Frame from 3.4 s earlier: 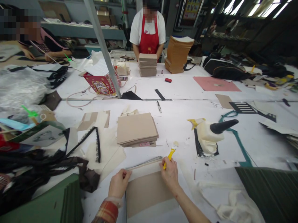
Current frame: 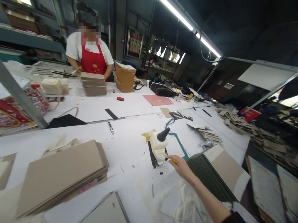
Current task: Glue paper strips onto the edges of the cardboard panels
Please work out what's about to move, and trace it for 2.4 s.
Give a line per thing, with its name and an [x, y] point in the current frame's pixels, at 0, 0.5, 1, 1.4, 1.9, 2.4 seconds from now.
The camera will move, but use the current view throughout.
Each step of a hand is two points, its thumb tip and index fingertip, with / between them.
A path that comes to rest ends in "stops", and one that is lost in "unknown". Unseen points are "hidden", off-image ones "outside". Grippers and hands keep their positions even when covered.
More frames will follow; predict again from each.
yellow glue brush: [172, 159] [169, 163] [140, 156] [21, 179] [61, 146] [86, 174]
right hand: [170, 161]/[167, 158] [169, 165]/[165, 160] [144, 153]/[141, 155] [21, 169]/[26, 175] [65, 136]/[67, 141] [85, 176]/[85, 181]

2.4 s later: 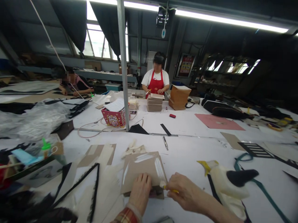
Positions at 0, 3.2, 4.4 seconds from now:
yellow glue brush: [169, 188] outside outside
brown cardboard panel: [143, 172] outside outside
right hand: [170, 191]/[168, 195] outside outside

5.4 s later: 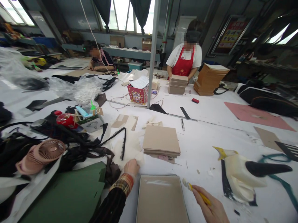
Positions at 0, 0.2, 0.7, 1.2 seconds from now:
yellow glue brush: [197, 193] [200, 193] [189, 195] [161, 186]
white paper strip: [133, 155] [132, 155] [132, 164] [146, 199]
left hand: [139, 164]/[136, 165] [140, 164]/[136, 165] [131, 171]/[132, 166] [149, 207]/[149, 188]
right hand: [194, 193]/[191, 188] [198, 194]/[194, 188] [184, 199]/[179, 190] [153, 205]/[153, 208]

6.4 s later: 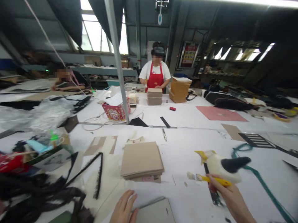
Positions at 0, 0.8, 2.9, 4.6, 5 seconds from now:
yellow glue brush: [208, 179] hidden outside outside outside
brown cardboard panel: [141, 158] [141, 158] outside outside outside

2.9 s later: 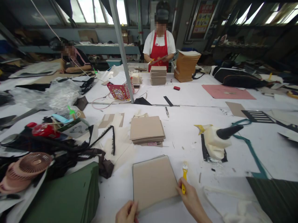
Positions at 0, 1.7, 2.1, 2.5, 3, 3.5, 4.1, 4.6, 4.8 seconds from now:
yellow glue brush: [184, 177] [185, 177] [184, 176] [184, 177] [183, 176] [140, 169] [181, 162] [179, 166] [182, 170]
right hand: [177, 188]/[180, 190] [180, 186]/[180, 185] [179, 186]/[180, 186] [177, 184]/[179, 185] [178, 183]/[176, 182] [141, 171]/[137, 170] [176, 161]/[175, 163] [175, 166]/[175, 164] [179, 171]/[177, 167]

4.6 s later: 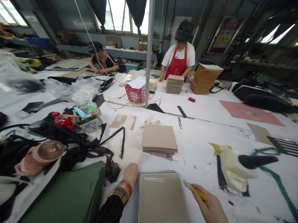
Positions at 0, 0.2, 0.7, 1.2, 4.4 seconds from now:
yellow glue brush: [196, 191] [200, 198] [189, 188] [200, 192] [206, 222]
white paper strip: [131, 159] [131, 158] [165, 196] [168, 195] [162, 182]
green and grey panel: [65, 194] [65, 194] [65, 194] [65, 194] outside
left hand: [137, 169]/[135, 169] [133, 170]/[134, 169] [147, 198]/[149, 201] [152, 197]/[153, 190] [146, 221]/outside
right hand: [192, 191]/[190, 187] [197, 198]/[193, 192] [176, 194]/[182, 194] [187, 194]/[190, 201] outside

